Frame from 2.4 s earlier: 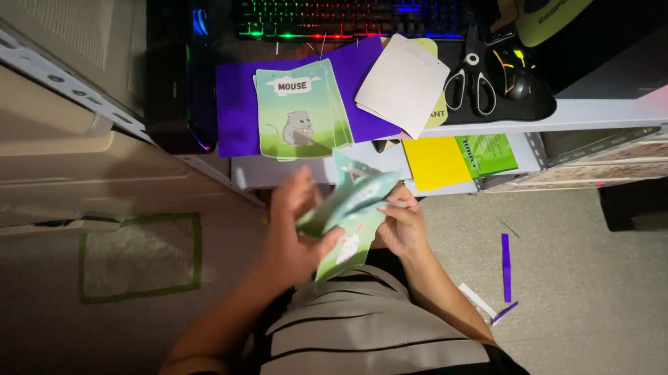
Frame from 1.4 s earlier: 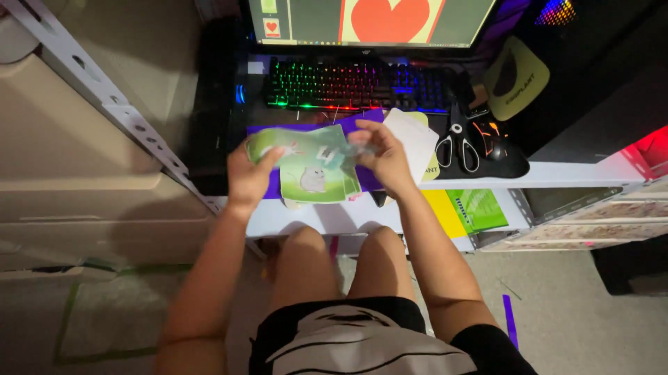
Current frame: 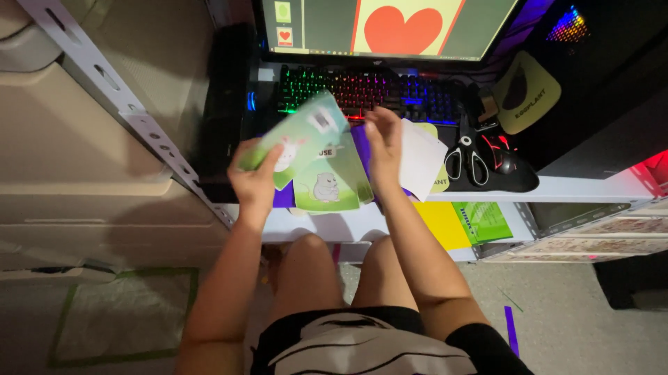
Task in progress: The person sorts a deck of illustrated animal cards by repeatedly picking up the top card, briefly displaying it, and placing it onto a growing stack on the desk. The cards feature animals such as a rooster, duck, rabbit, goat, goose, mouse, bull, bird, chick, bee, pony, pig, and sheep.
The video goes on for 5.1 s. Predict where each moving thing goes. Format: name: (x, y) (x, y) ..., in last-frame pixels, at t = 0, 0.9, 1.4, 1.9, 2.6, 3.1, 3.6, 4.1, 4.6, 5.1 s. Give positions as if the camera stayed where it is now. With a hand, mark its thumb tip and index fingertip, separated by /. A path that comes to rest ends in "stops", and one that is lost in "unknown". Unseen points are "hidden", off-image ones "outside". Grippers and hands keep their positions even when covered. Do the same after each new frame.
stack of animal cards with rabbit card on top: (295, 139) (389, 266) (390, 267) (388, 267) (390, 269) (390, 270) (391, 275) (392, 270) stops
left hand: (286, 149)/(271, 143) (370, 243)/(375, 216) (365, 244)/(367, 217) (370, 263)/(373, 260) (375, 252)/(374, 216) (376, 251)/(371, 214) (373, 262)/(378, 251) (371, 254)/(376, 252) (372, 250)/(373, 248) (366, 254)/(378, 258)
right hand: (369, 123)/(378, 107) (407, 261)/(412, 245) (406, 261)/(412, 242) (418, 262)/(434, 236) (406, 266)/(433, 229) (412, 267)/(434, 239) (412, 271)/(424, 259) (408, 265)/(438, 232) (411, 267)/(439, 240) (414, 264)/(423, 254)

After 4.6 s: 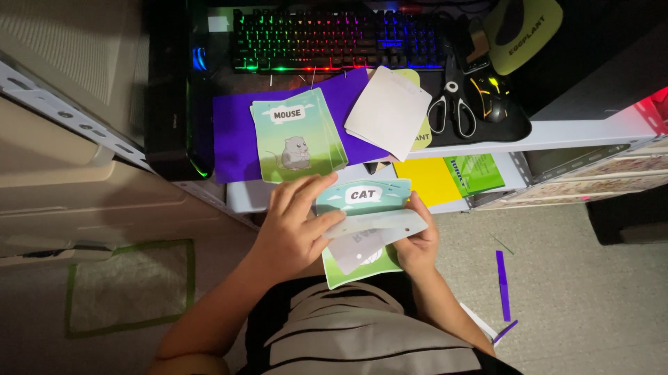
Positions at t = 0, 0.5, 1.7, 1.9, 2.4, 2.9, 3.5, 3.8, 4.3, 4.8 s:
stack of animal cards with rabbit card on top: (365, 233) (364, 231) (367, 228) (366, 227) (370, 222) (359, 225) (360, 220) (356, 216) (359, 216) (366, 240)
mouse card: (292, 136) (292, 136) (292, 136) (292, 136) (289, 133) (326, 160) (366, 211) (363, 202) (364, 195) hidden
left hand: (339, 219)/(340, 216) (334, 223)/(347, 226) (329, 204)/(331, 190) (292, 175)/(288, 169) (261, 166)/(252, 151) (282, 185)/(279, 183) (306, 214)/(305, 208) (317, 223)/(314, 214) (317, 243)/(317, 240) (279, 143)/(267, 125)
right hand: (392, 227)/(420, 197) (393, 225)/(401, 214) (385, 225)/(392, 223) (390, 222)/(395, 222) (393, 218)/(399, 218) (381, 218)/(386, 218) (401, 203)/(399, 202) (397, 202)/(395, 209) (389, 204)/(395, 208) (385, 218)/(407, 189)

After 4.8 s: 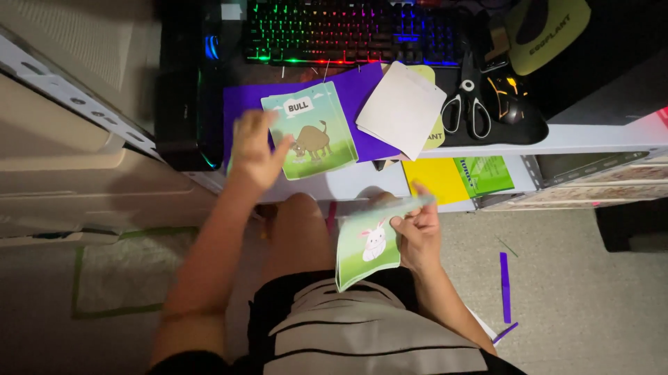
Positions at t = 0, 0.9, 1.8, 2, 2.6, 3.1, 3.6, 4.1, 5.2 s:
stack of animal cards with rabbit card on top: (373, 240) (378, 237) (378, 219) (382, 224) (383, 224) (383, 227) (378, 232) (380, 233) (372, 234)
bull card: (308, 130) (294, 121) hidden hidden hidden hidden hidden hidden hidden
left hand: (289, 137)/(278, 119) (258, 80)/(258, 81) (350, 190)/(357, 173) (298, 128)/(278, 101) (300, 130)/(269, 93) (300, 130)/(269, 92) (298, 131)/(268, 93) (297, 131)/(268, 93) (351, 205)/(357, 169)
right hand: (393, 218)/(416, 190) (397, 217)/(416, 215) (410, 213)/(425, 208) (410, 211)/(422, 205) (405, 208)/(440, 176) (402, 213)/(445, 180) (397, 220)/(411, 218) (400, 216)/(438, 185) (396, 217)/(437, 183)

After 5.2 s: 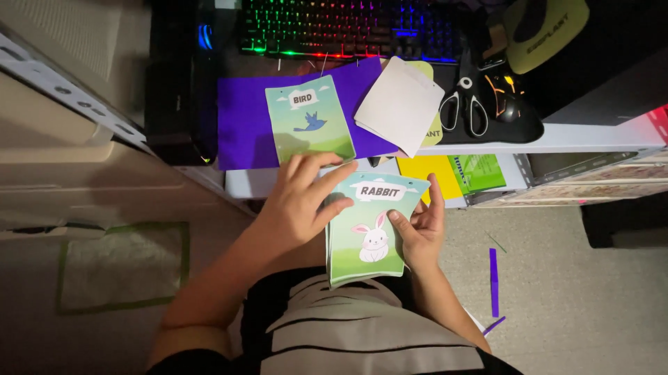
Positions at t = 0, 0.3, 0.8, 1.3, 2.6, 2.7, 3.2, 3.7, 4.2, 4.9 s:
left hand: (351, 201)/(357, 164) (357, 228)/(361, 212) (360, 217)/(342, 169) (355, 229)/(353, 225) (334, 189)/(338, 170) (334, 196)/(343, 180) (343, 220)/(347, 198) (343, 235)/(346, 230) (297, 124)/(272, 83) (359, 159)/(357, 133)
right hand: (393, 212)/(434, 179) (396, 215)/(433, 186) (393, 223)/(435, 187) (394, 221)/(423, 194) (393, 217)/(402, 214) (391, 216)/(401, 213) (391, 217)/(401, 214) (394, 221)/(410, 212) stops

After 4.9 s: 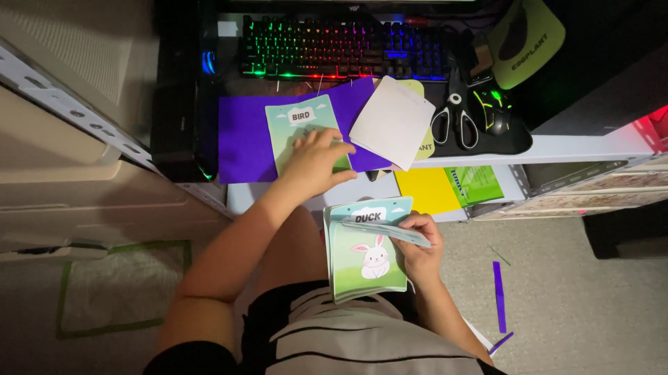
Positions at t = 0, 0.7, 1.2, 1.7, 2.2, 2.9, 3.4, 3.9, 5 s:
bird card: (307, 140) (307, 140) (305, 141) (302, 147) (300, 148) (299, 147) (300, 147) (299, 148) (289, 138)
left hand: (354, 176)/(352, 152) (352, 175)/(353, 169) (347, 172)/(348, 164) (323, 196)/(317, 186) (316, 203)/(327, 179) (330, 197)/(328, 180) (326, 189)/(320, 175) (335, 197)/(325, 175) (261, 167)/(257, 159)
right hand: (389, 231)/(405, 228) (390, 232)/(406, 228) (388, 232)/(403, 229) (387, 231)/(402, 229) (398, 241)/(414, 236) (405, 241)/(421, 235) (403, 241)/(418, 236) (401, 241)/(416, 236) (397, 243)/(408, 240)

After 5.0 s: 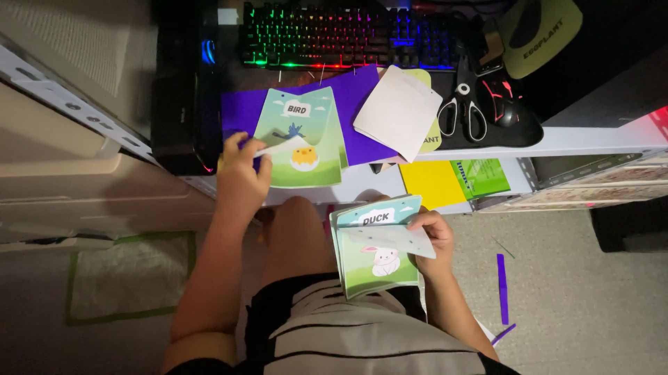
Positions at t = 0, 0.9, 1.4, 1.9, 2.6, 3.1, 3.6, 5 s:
stack of animal cards with rabbit card on top: (377, 246) (372, 248) (370, 252) (369, 253) (370, 253) (370, 252) (401, 239) (373, 243)
bird card: (293, 127) (281, 170) (343, 197) (352, 202) (352, 202) (328, 228) (344, 223) hidden
left hand: (265, 158)/(260, 149) (251, 174)/(257, 151) (323, 229)/(329, 210) (330, 234)/(333, 214) (328, 233)/(332, 216) (330, 237)/(336, 222) (327, 232)/(322, 216) (385, 217)/(404, 200)
right hand: (403, 235)/(415, 232) (396, 234)/(404, 232) (394, 236)/(404, 235) (395, 238)/(404, 236) (395, 238)/(405, 236) (396, 238)/(406, 236) (428, 224)/(441, 223) (385, 237)/(395, 232)

